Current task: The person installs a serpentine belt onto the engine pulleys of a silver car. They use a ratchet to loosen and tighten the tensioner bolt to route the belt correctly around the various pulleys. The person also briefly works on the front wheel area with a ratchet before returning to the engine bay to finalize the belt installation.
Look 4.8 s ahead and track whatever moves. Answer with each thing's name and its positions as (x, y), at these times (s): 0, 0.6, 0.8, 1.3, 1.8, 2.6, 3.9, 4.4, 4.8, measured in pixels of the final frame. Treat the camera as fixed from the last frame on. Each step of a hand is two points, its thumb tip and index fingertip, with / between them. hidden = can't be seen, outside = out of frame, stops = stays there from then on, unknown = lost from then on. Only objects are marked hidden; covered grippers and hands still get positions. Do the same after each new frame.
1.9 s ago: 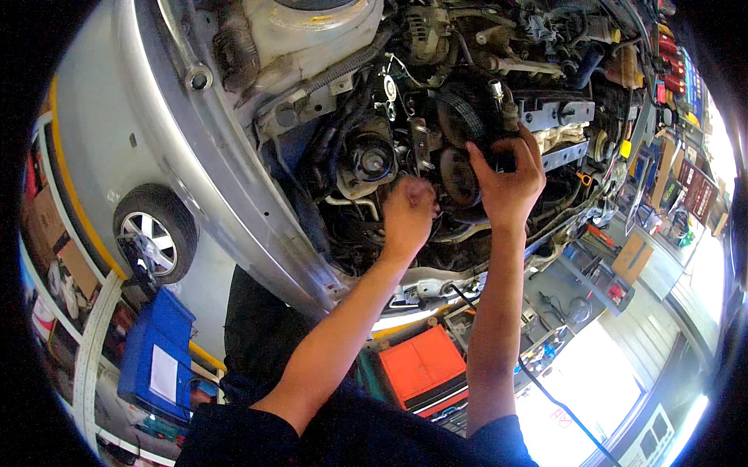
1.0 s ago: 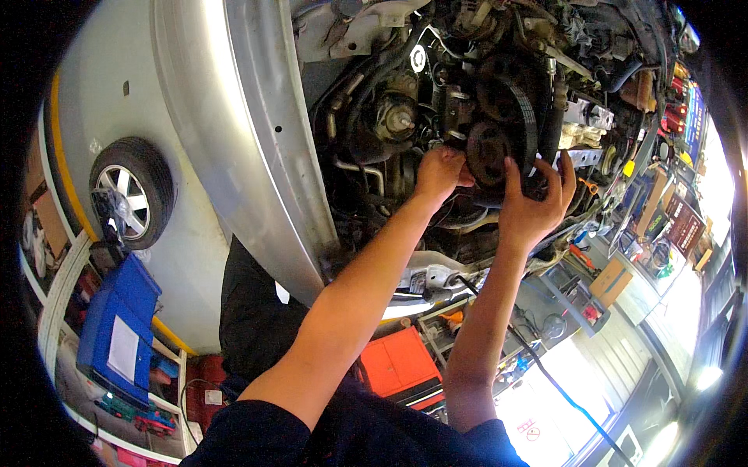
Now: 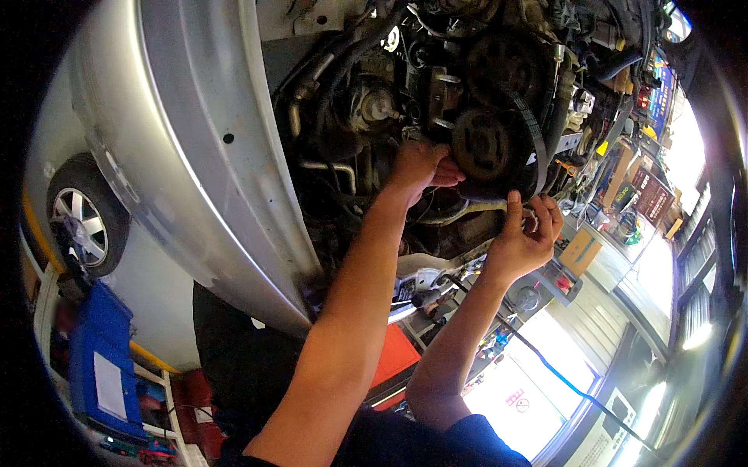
black rubber timing belt: (534, 128) (545, 133) (545, 134) (534, 144) (535, 126) (527, 135) (502, 144) (507, 130) (494, 140)
left hand: (447, 144)/(457, 158) (449, 145)/(458, 159) (450, 144)/(459, 158) (450, 145)/(457, 157) (447, 146)/(453, 153) (445, 150)/(452, 159) (443, 320)/(457, 307) (446, 277)/(459, 266) (390, 340)/(396, 330)
right hand: (515, 196)/(529, 199) (518, 192)/(531, 194) (519, 192)/(531, 194) (517, 203)/(530, 206) (518, 183)/(530, 187) (504, 192)/(502, 221) (469, 167)/(471, 178) (471, 158)/(475, 169) (460, 162)/(462, 175)

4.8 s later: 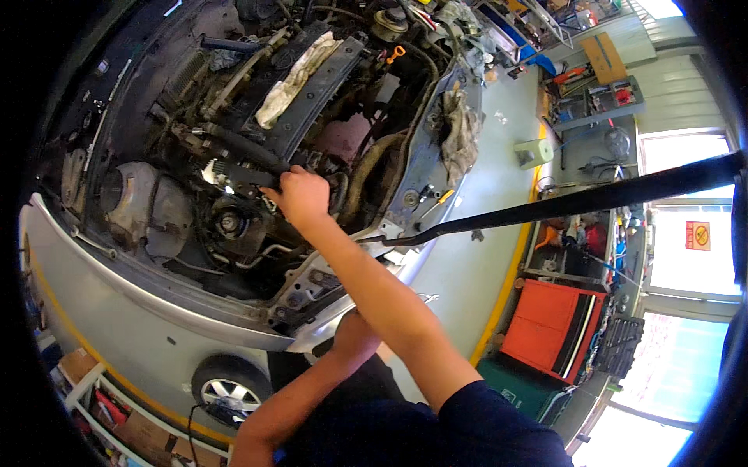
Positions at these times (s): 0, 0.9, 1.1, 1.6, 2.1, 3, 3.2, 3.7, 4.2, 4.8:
ratchet wrench with black grip: hidden (291, 372) (301, 420) hidden hidden (216, 445) (198, 407) (148, 422) (122, 375) (220, 391)
chrome socket: hidden (305, 372) (326, 372) (422, 253) (404, 192) (414, 201) stops
chrome socket: hidden hidden hidden hidden hidden hidden hidden hidden (94, 184) (242, 350)
left hand: (386, 319)/(386, 308) (304, 376)/(298, 356) (316, 426)/(313, 408) unknown
right hand: (268, 195)/(289, 191) (312, 336)/(300, 340) (332, 347)/(320, 351) (413, 246)/(414, 246) (399, 191)/(404, 186) (372, 265)/(373, 259) (258, 279)/(256, 268) (102, 109)/(102, 92) (101, 177)/(106, 171) (259, 350)/(252, 335)

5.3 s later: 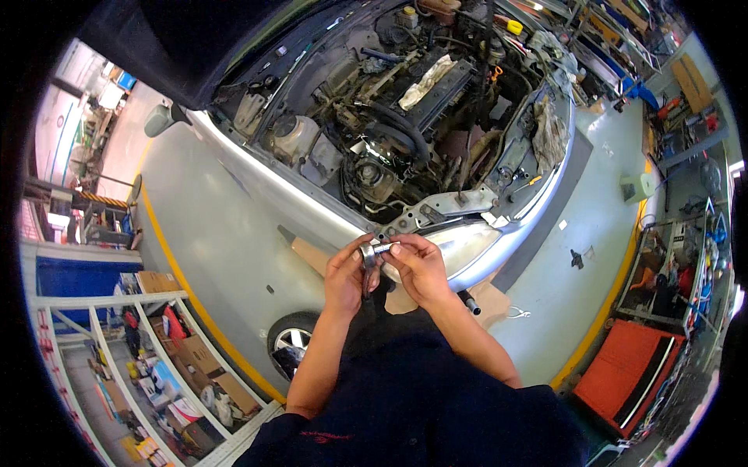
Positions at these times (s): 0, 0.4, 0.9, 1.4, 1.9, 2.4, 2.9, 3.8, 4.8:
ratchet wrench with black grip: (370, 278) (367, 248) (397, 182) (414, 168) (412, 160) (416, 161) (416, 155) (423, 154) (428, 154)
chrome socket: (382, 248) (373, 215) (386, 159) hidden hidden hidden hidden hidden hidden
left hand: (356, 251)/(371, 237) (347, 215)/(367, 205) (381, 161)/(387, 164) (400, 150)/(407, 152) (406, 149)/(415, 150) (410, 145)/(414, 151) (409, 141)/(416, 146) (411, 140)/(419, 145) (416, 140)/(425, 145)
right hand: (396, 246)/(393, 238) (383, 213)/(382, 202) (397, 190)/(408, 189) (413, 172)/(423, 170) (405, 164)/(413, 160) (409, 168)/(421, 164) (407, 164)/(419, 159) (418, 164)/(427, 163) (423, 165)/(431, 163)

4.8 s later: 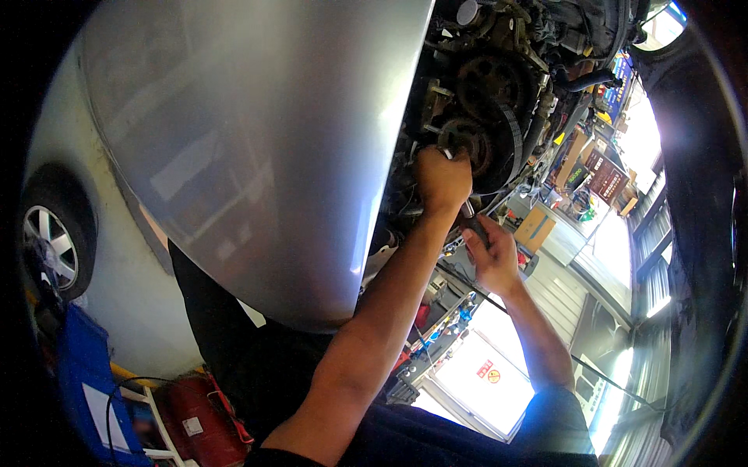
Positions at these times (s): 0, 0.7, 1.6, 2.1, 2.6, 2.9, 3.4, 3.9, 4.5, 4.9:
ratchet wrench with black grip: (467, 208) (465, 209) (467, 212) (465, 212) (465, 213) (464, 211) (463, 211) (461, 200) (447, 213) (438, 214)
left hand: (463, 150)/(455, 160) (464, 152)/(454, 159) (462, 148)/(456, 155) (459, 148)/(451, 152) (461, 148)/(450, 150) (460, 148)/(454, 153) (460, 147)/(450, 149) (460, 170)/(440, 161) (446, 175)/(435, 162) (437, 170)/(430, 156)
right hand: (465, 234)/(467, 237) (460, 231)/(461, 233) (461, 234)/(462, 235) (459, 232)/(463, 238) (461, 231)/(464, 237) (459, 232)/(463, 238) (458, 233)/(461, 238) (458, 241)/(457, 228) (490, 183)/(501, 185) (498, 181)/(497, 190)

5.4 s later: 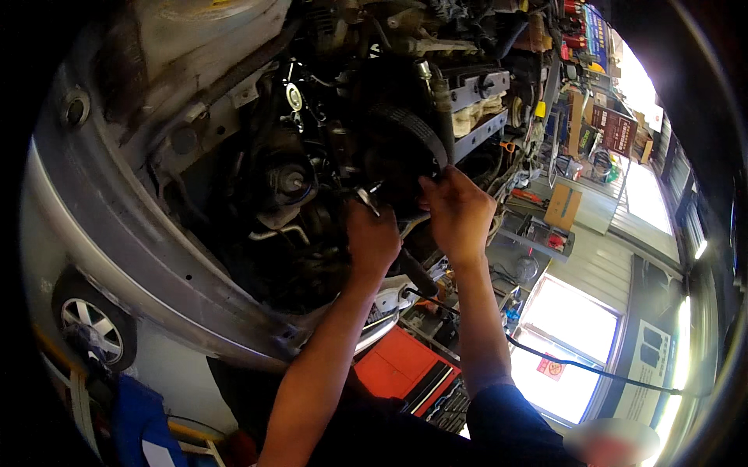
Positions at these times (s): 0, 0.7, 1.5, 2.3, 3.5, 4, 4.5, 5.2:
black rubber timing belt: (423, 131) (405, 101) (403, 98) (408, 108) (398, 106) (391, 110) (387, 118) (378, 127)
ratchet wrench with black grip: (397, 245) (400, 240) (401, 242) (382, 226) (266, 178) (210, 139) (213, 129) (239, 198)
chrome socket: (374, 188) (375, 187) hidden (374, 187) (274, 141) (220, 117) (227, 109) (247, 141)
left hand: (385, 203)/(377, 195) (387, 204)/(379, 199) (389, 204)/(374, 197) (386, 197)/(388, 196) (272, 156)/(261, 159) (224, 142)/(212, 143) (223, 133)/(209, 141) (337, 173)/(317, 146)
right hand: (427, 182)/(438, 182) (413, 161)/(427, 154) (416, 180)/(415, 161) (415, 179)/(415, 161) (405, 174)/(402, 155) (399, 170)/(394, 155) (393, 156)/(390, 142) (400, 163)/(397, 160)

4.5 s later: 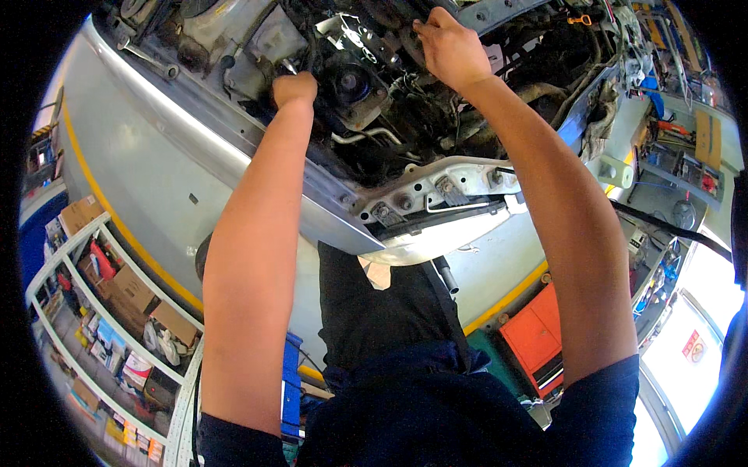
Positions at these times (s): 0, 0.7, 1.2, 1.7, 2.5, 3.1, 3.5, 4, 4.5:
black rubber timing belt: (409, 14) (413, 26) (415, 34) (413, 12) outside (398, 1) outside outside outside
ratchet wrench with black grip: (292, 75) (303, 101) (303, 101) (303, 101) hidden hidden hidden hidden hidden
left hand: (303, 76)/(297, 86) (422, 84)/(396, 68) (419, 77)/(400, 59) (430, 71)/(419, 61) (375, 12)/(360, 1) (372, 9)/(358, 4) (368, 3)/outside (376, 2)/outside outside
right hand: (422, 36)/(415, 27) (419, 34)/(423, 36) (424, 34)/(418, 26) (431, 38)/(423, 28) (432, 41)/(420, 27) (435, 44)/(425, 31) (433, 43)/(423, 27) (428, 34)/(426, 19) (427, 28)/(422, 15)

